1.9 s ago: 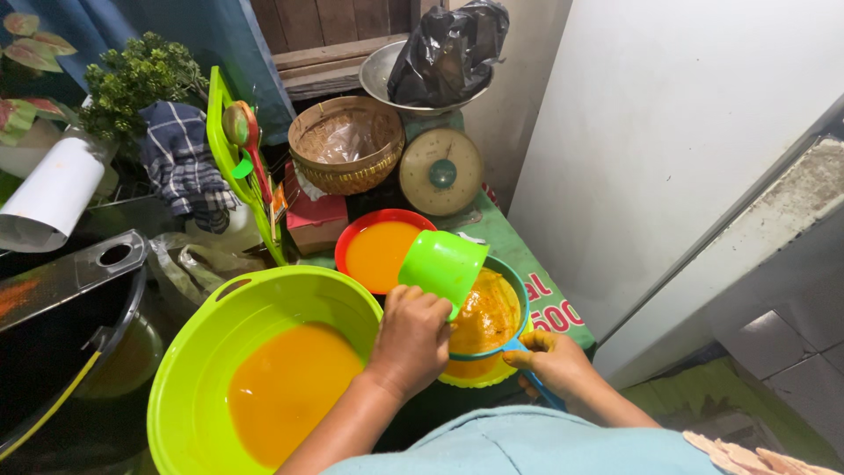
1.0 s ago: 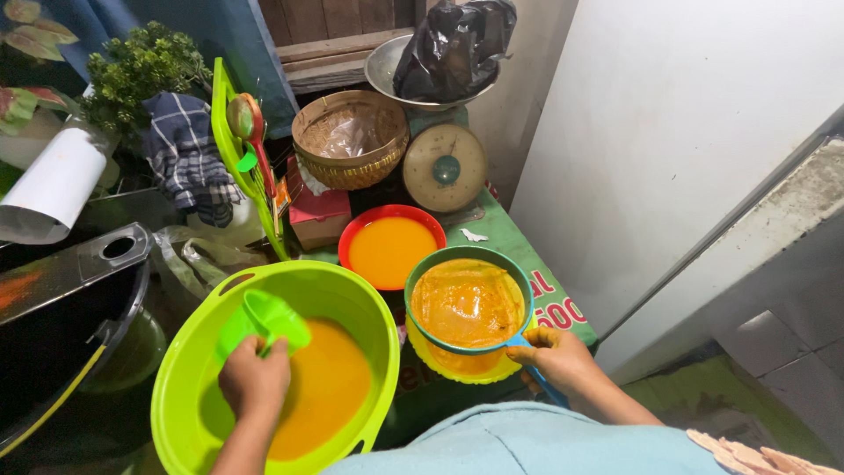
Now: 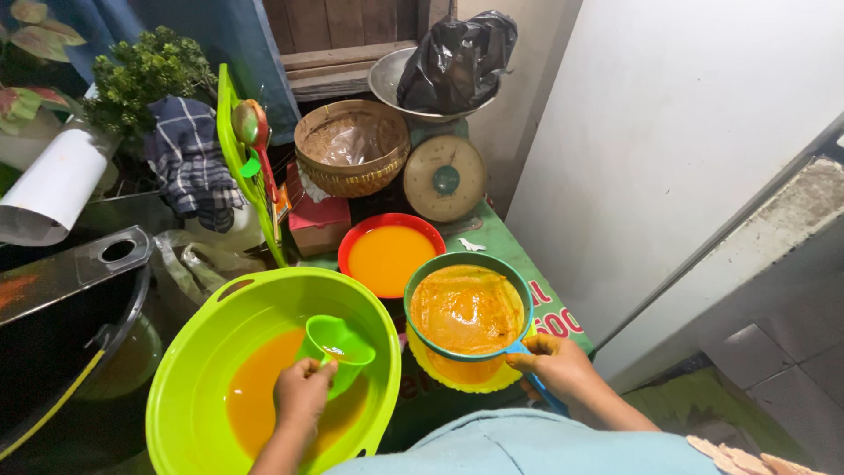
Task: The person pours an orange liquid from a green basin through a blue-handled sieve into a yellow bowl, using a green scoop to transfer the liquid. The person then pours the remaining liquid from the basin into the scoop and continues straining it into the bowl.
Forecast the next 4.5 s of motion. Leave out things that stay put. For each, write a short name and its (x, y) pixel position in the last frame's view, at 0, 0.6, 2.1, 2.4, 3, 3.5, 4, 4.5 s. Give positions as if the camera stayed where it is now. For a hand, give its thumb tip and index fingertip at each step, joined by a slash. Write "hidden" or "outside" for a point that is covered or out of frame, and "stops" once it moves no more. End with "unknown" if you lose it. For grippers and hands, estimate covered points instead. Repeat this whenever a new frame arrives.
small green plastic scoop cup: (335, 352) (375, 285) (457, 274) (407, 264) (229, 365) (315, 344) (333, 336) (376, 287)
left hand: (334, 364)/(327, 375) (347, 305)/(345, 316) (450, 333)/(448, 328) (403, 295)/(388, 289) (268, 388)/(253, 381) (332, 379)/(318, 375) (310, 345)/(312, 348) (354, 309)/(352, 320)

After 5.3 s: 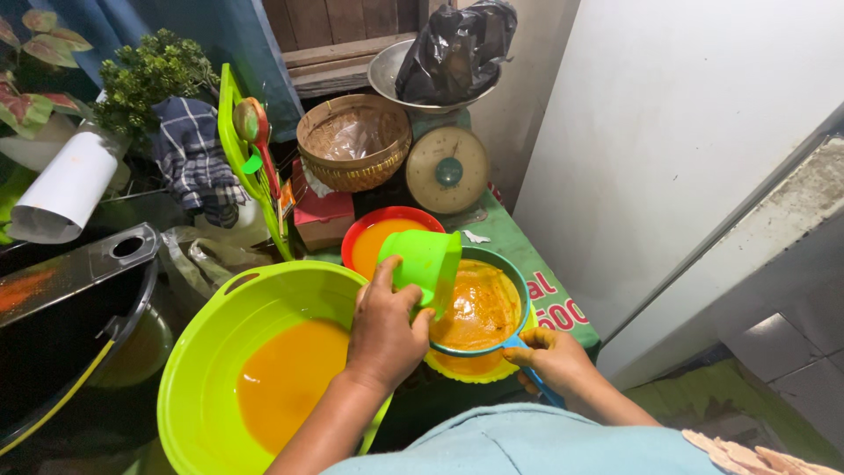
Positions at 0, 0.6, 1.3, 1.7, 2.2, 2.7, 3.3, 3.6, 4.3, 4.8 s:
small green plastic scoop cup: (422, 268) (423, 262) (245, 359) (326, 338) (351, 292) (407, 263) (433, 257) (458, 259) (302, 301) (242, 381)
left hand: (428, 317)/(420, 302) (425, 311)/(414, 301) (279, 388)/(271, 382) (342, 357)/(323, 357) (347, 318)/(339, 328) (414, 308)/(400, 297) (438, 315)/(431, 303) (436, 320)/(439, 315) (308, 324)/(290, 329) (282, 377)/(266, 382)

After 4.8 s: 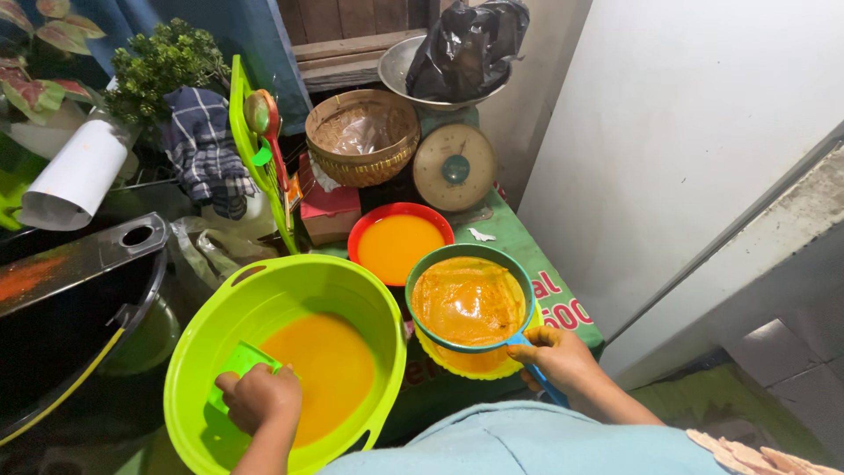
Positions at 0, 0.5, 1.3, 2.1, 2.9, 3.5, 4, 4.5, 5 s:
small green plastic scoop cup: (247, 373) (268, 349) (337, 319) (410, 275) (435, 279) (454, 275) (444, 272) (297, 314) (249, 357)
round sieve with blue handle: (471, 300) (476, 299) (480, 300) (482, 318) (482, 317) (485, 318) (484, 315) (479, 305) (481, 300)
left hand: (286, 370)/(271, 374) (310, 357)/(295, 361) (332, 334)/(326, 343) (403, 307)/(388, 304) (438, 325)/(430, 313) (446, 330)/(446, 321) (444, 318)/(437, 305) (296, 338)/(279, 343) (288, 363)/(274, 363)
right hand: (510, 349)/(514, 349) (515, 350)/(520, 350) (520, 349)/(522, 350) (517, 365)/(519, 366) (515, 364)/(517, 364) (517, 363)/(519, 362) (516, 361)/(517, 361) (515, 355)/(517, 355) (517, 350)/(519, 351)

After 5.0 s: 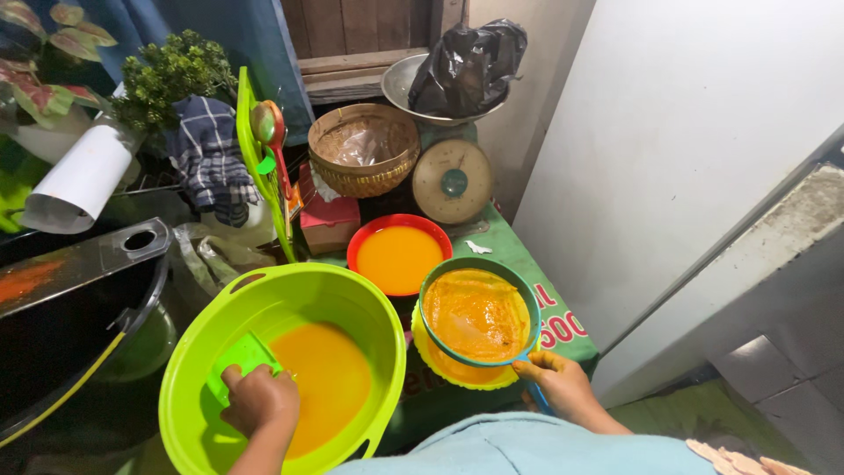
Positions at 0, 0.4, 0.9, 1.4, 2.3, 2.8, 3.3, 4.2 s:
small green plastic scoop cup: (245, 367) (306, 339) (341, 340) (383, 278) (437, 272) (461, 268) (432, 256) (449, 290)
left hand: (285, 373)/(270, 373) (336, 365)/(323, 362) (331, 353)/(326, 359) (362, 305)/(355, 306) (439, 315)/(433, 301) (454, 321)/(452, 316) (427, 285)/(412, 278) (435, 309)/(430, 310)
right hand: (515, 364)/(517, 365) (519, 366)/(521, 365) (516, 363)/(517, 367) (516, 360)/(517, 361) (516, 361)/(519, 361) (516, 361)/(519, 360) (508, 368)/(514, 365) (508, 360)/(527, 345)

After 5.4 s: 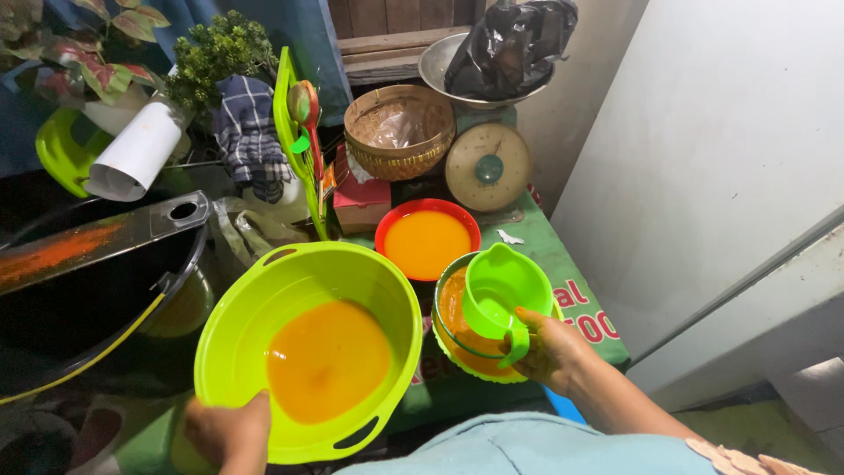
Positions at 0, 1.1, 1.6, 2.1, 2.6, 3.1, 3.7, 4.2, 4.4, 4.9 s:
small green plastic scoop cup: (506, 294) (511, 289) (517, 286) (487, 296) (488, 298) (495, 293) (498, 294) (503, 295) stops
large lime-green plastic basin: (309, 352) (323, 313) (333, 255) (348, 219) (382, 198) (413, 179) (440, 166) (479, 155) (506, 151) (610, 147)
left hand: (263, 398)/(205, 405) (283, 391)/(281, 375) (281, 332)/(283, 328) (292, 296)/(300, 300) (316, 263)/(323, 243) (336, 239)/(308, 178) (355, 222)/(318, 146) (401, 207)/(350, 130) (407, 217)/(378, 126) (460, 213)/(459, 125)
right hand: (521, 312)/(509, 320) (523, 303)/(519, 314) (534, 297)/(536, 302) (503, 301)/(505, 300) (507, 302)/(504, 301) (514, 299)/(510, 297) (519, 301)/(513, 297) (524, 298)/(516, 296) stops

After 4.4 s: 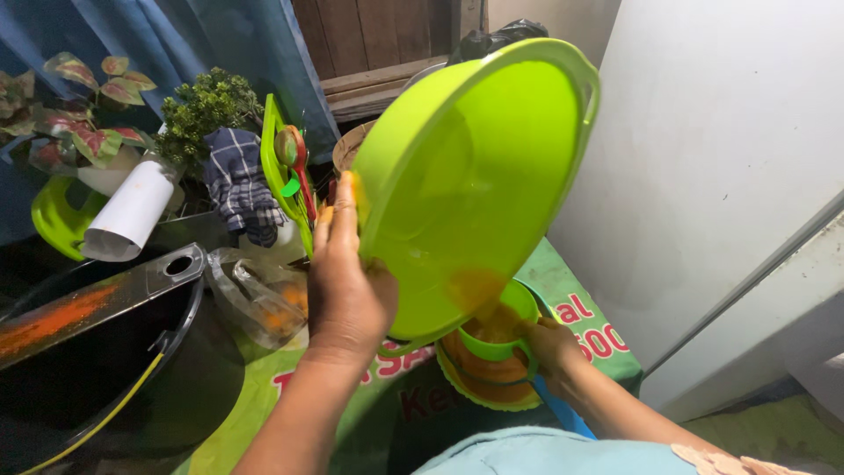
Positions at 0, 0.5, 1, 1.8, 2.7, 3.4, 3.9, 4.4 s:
small green plastic scoop cup: (500, 322) (502, 320) (503, 320) (508, 307) (531, 300) (552, 295) (546, 300) (553, 294)
round sieve with blue handle: (500, 334) (500, 334) (500, 334) (500, 334) (500, 334) (490, 329) (472, 324) (477, 318)
large lime-green plastic basin: (464, 193) (551, 192) (544, 197) (323, 378) hidden (300, 404) stops
left hand: (381, 261)/(343, 175) (427, 256)/(413, 173) (415, 257)/(398, 176) outside/(292, 456) unknown
right hand: (518, 325)/(516, 320) (522, 320)/(519, 322) (524, 321)/(526, 323) (529, 317)/(532, 323) (555, 311)/(555, 314) (578, 309)/(578, 312) (573, 312)/(574, 314) (590, 297)/(584, 302)

